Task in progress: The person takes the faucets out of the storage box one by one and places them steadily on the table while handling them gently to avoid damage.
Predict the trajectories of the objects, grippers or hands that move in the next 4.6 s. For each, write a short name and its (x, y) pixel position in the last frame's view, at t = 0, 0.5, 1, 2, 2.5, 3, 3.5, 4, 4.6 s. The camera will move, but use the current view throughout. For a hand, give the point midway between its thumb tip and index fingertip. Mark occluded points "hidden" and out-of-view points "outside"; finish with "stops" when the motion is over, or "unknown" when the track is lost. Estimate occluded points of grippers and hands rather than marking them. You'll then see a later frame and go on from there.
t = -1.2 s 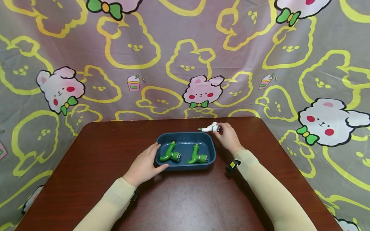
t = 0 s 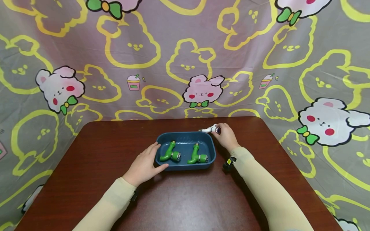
right hand: (214, 130) (214, 131) (213, 133) (212, 136) (212, 136) (214, 131) (212, 127) (201, 133) (195, 149)

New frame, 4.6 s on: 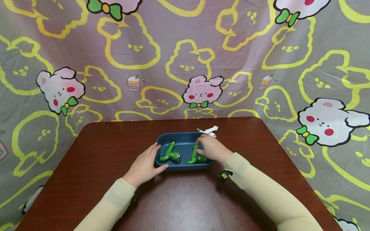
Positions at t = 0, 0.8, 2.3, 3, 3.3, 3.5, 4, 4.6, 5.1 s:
green faucet: (196, 157) (196, 157) (195, 155) (192, 152) (192, 152) (192, 151) (192, 150) (193, 146) (194, 141)
right hand: (195, 149) (197, 158) (200, 160) (195, 155) (195, 154) (194, 152) (193, 151) (194, 148) (196, 143)

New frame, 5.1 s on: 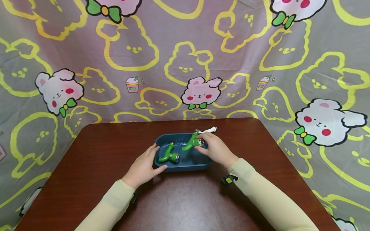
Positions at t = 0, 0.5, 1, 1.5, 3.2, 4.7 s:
green faucet: (193, 142) (198, 139) (204, 134) (211, 131) (225, 128) (227, 132)
right hand: (195, 144) (200, 141) (208, 137) (214, 133) (227, 130) (230, 133)

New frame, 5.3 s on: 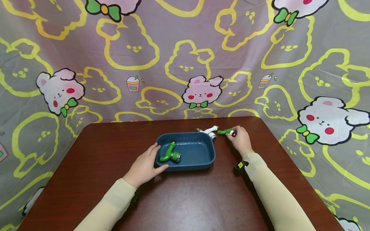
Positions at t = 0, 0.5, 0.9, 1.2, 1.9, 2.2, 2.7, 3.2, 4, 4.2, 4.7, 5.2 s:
right hand: (230, 133) (230, 133) (229, 135) (229, 135) (229, 136) (229, 136) (229, 132) (225, 129) (211, 130) (208, 131) (199, 134) (189, 141)

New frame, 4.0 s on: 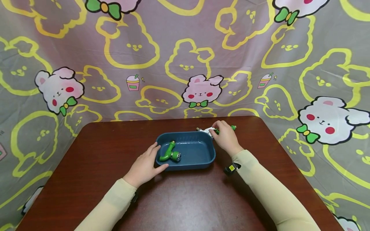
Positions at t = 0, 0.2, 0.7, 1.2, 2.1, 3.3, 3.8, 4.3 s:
right hand: (211, 129) (208, 131) (199, 134) (189, 140) (179, 151) (175, 156) stops

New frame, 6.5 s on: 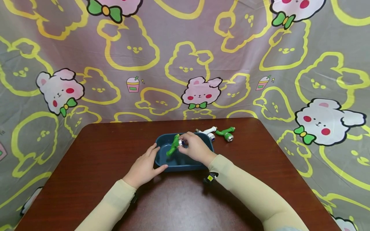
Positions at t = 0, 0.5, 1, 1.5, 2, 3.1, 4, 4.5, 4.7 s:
green faucet: (176, 144) (181, 138) (188, 136) (198, 132) (207, 131) (221, 133) (224, 140) (223, 143) (223, 144)
right hand: (178, 144) (184, 139) (193, 137) (203, 135) (210, 134) (224, 136) (226, 142) (225, 145) (224, 147)

